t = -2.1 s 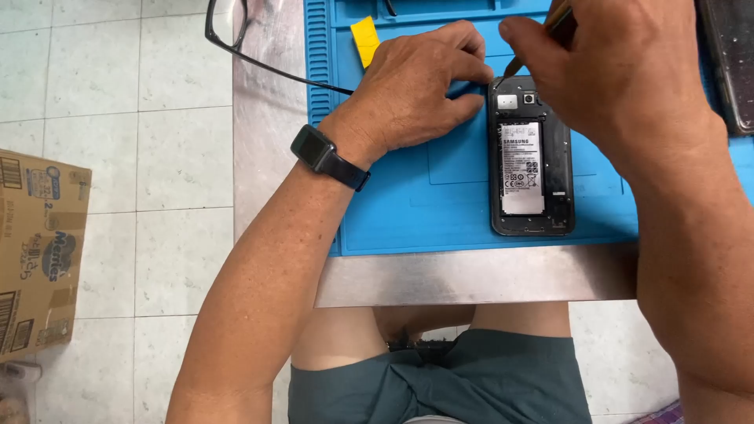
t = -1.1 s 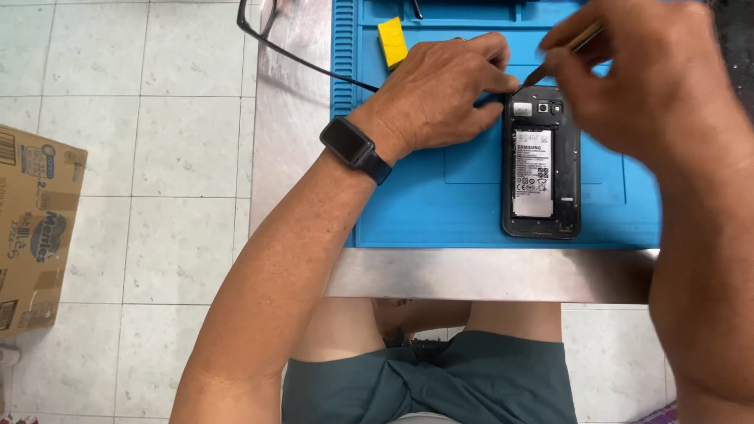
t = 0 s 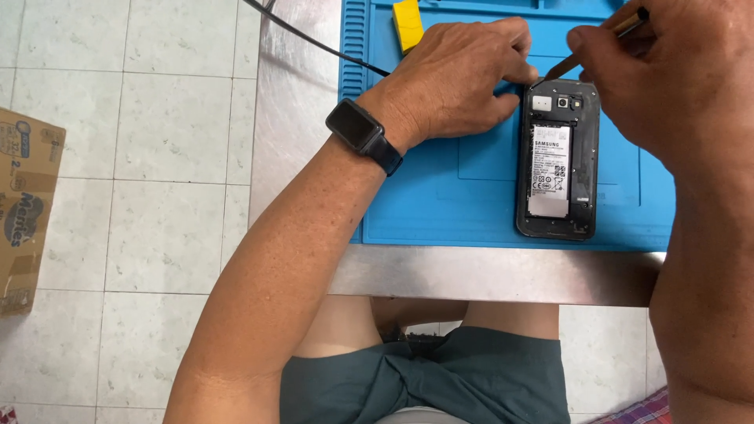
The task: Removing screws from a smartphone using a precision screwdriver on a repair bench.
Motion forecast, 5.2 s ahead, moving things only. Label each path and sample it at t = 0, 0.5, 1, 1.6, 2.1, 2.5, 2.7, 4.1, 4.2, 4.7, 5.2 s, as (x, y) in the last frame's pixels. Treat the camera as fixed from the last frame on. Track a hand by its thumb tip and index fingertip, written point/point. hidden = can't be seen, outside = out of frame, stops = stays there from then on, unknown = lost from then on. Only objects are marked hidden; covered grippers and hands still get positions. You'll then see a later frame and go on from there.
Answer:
gold precision screwdriver: (591, 47) (591, 48) (589, 48) (595, 47) (597, 47) (599, 49) (592, 50) (601, 48) (600, 45) (587, 43) (603, 35)
left hand: (515, 92)/(526, 83) (513, 92)/(525, 83) (517, 94)/(528, 83) (514, 90)/(531, 81) (514, 91)/(532, 83) (514, 91)/(531, 83) (518, 92)/(529, 79) (519, 81)/(510, 84) (516, 79)/(511, 87) (509, 70)/(512, 85) (510, 85)/(530, 74)
right hand: (584, 30)/(617, 38) (576, 31)/(615, 43) (573, 26)/(619, 33) (579, 34)/(596, 36) (582, 40)/(592, 23) (582, 38)/(595, 33) (579, 36)/(600, 39) (576, 34)/(612, 18) (592, 44)/(597, 12) (580, 25)/(621, 39) (590, 16)/(611, 25)

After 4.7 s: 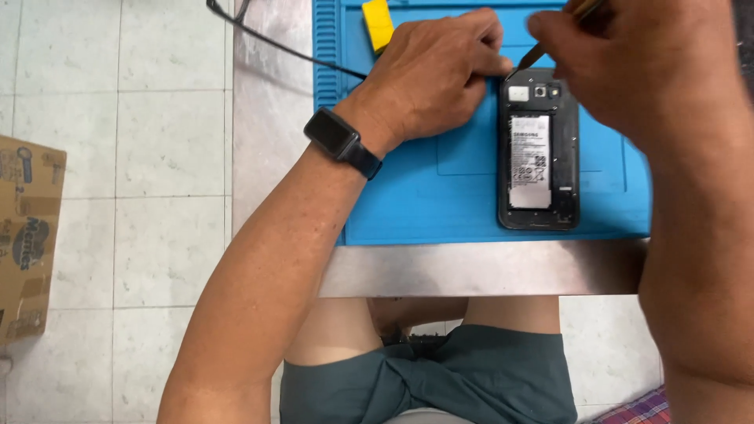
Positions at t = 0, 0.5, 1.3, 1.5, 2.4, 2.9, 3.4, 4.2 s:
gold precision screwdriver: (558, 32) (573, 23) (594, 49) (592, 73) (573, 75) (561, 75) stops
left hand: (481, 64)/(486, 80) (483, 79)/(504, 67) (491, 89)/(496, 70) (489, 82)/(488, 79) (495, 85)/(491, 84) (497, 86)/(492, 82) (497, 85)/(486, 91) (509, 83)/(487, 93)
right hand: (550, 14)/(591, 26) (558, 5)/(579, 13) (599, 23)/outside (609, 34)/(616, 16) (575, 42)/(583, 30) (570, 90)/(534, 36) (533, 51)/(559, 13) (563, 36)/(562, 27)

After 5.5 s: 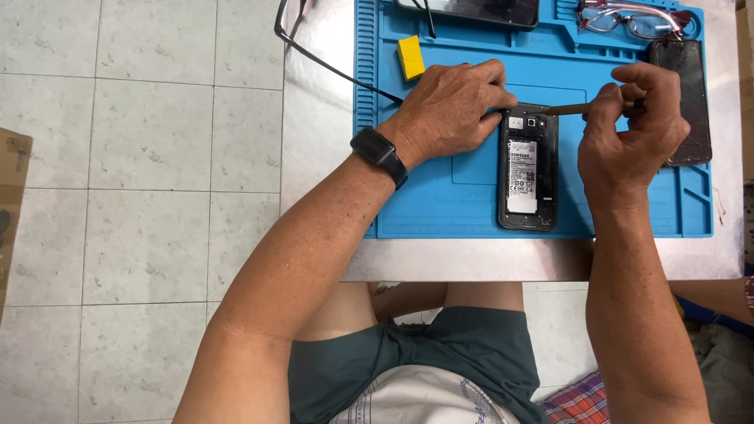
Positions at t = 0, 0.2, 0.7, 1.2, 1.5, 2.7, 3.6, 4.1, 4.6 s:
gold precision screwdriver: (584, 108) (585, 104) (565, 84) (569, 89) (559, 97) (545, 91) (547, 83) (550, 86) (550, 90)
left hand: (505, 115)/(511, 101) (504, 114)/(513, 100) (504, 112)/(505, 109) (504, 106)/(503, 111) (502, 105)/(495, 116) (505, 111)/(495, 114) (502, 104)/(492, 113) (503, 102)/(490, 107) (502, 97)/(483, 111)
right hand: (618, 86)/(618, 77) (613, 84)/(613, 73) (573, 60)/(573, 47) (585, 58)/(582, 49) (586, 70)/(575, 73) (538, 65)/(548, 57) (539, 71)/(542, 30) (559, 68)/(551, 33) (535, 69)/(552, 46)

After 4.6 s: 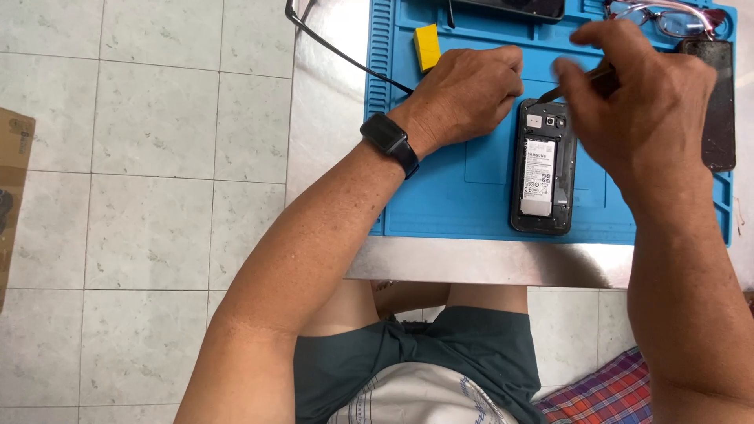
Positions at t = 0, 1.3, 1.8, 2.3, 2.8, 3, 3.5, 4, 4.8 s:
gold precision screwdriver: (575, 86) (603, 158) (661, 221) (721, 212) (699, 208) (697, 209) (686, 205) (688, 210) (676, 137)
opened Samsung phone with exposed battery: (543, 166) (545, 167) (552, 160) (547, 165) (562, 179) (580, 168) outside outside (554, 158)
left hand: (521, 92)/(501, 106) (576, 175)/(514, 125) (569, 188)/(579, 96) (559, 190)/(523, 111) (521, 236)/(522, 164) (545, 229)/(554, 168) outside outside (582, 101)/(594, 92)
right hand: (560, 63)/(581, 40) (628, 87)/(614, 73) (724, 158)/(690, 140) outside/(732, 165) (713, 209)/(723, 191) (710, 202)/(739, 188) (707, 199)/outside (736, 201)/(745, 181) (719, 112)/(723, 108)

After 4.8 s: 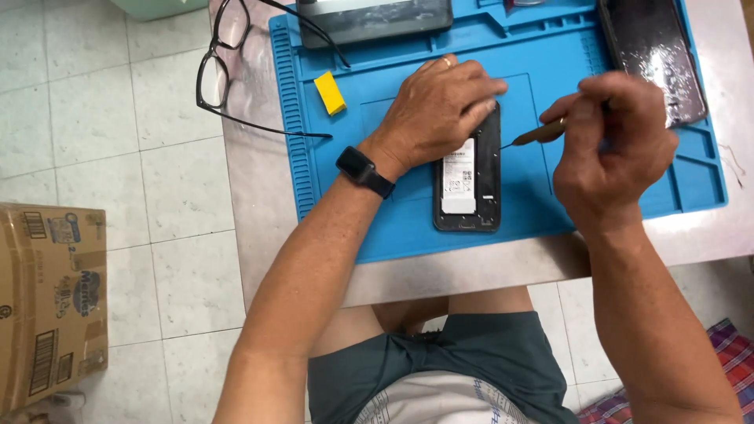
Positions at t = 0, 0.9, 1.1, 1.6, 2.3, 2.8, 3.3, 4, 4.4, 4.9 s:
gold precision screwdriver: (556, 127) (538, 139) (534, 143) (526, 151) (548, 125) (534, 122) (527, 125) (526, 123) (521, 123) (505, 112)
left hand: (490, 102)/(504, 87) (462, 73)/(488, 63) (460, 71)/(486, 62) (474, 93)/(490, 85) (471, 84)/(488, 85) (469, 85)/(487, 87) (469, 85)/(488, 84) stops
right hand: (589, 93)/(589, 89) (563, 109)/(562, 113) (557, 117)/(540, 130) (501, 155)/(534, 148) (538, 127)/(545, 93) (529, 119)/(538, 94) (522, 117)/(528, 101) (519, 121)/(516, 98) (514, 131)/(506, 94) (510, 98)/(495, 92)

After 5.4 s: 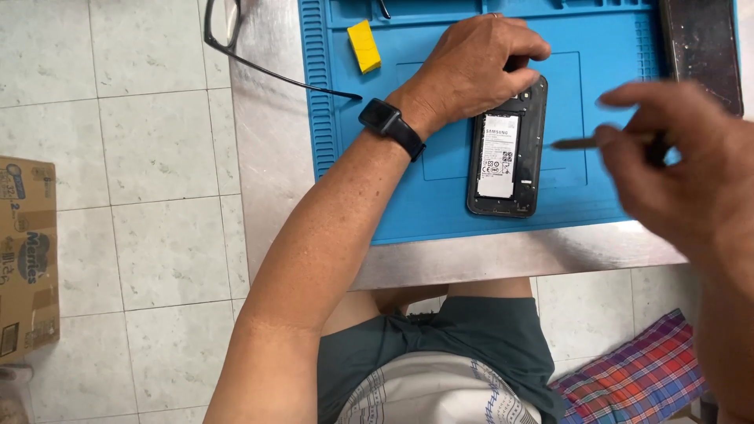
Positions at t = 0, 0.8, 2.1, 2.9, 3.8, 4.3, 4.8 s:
gold precision screwdriver: (603, 141) (577, 155) (580, 150) (568, 143) (565, 145) (609, 131) (606, 132)
right hand: (605, 134)/(609, 94) (580, 144)/(572, 126) (595, 141)/(579, 108) (570, 119)/(559, 117) (565, 129)/(551, 121) (635, 111)/(621, 99) (628, 112)/(617, 104)

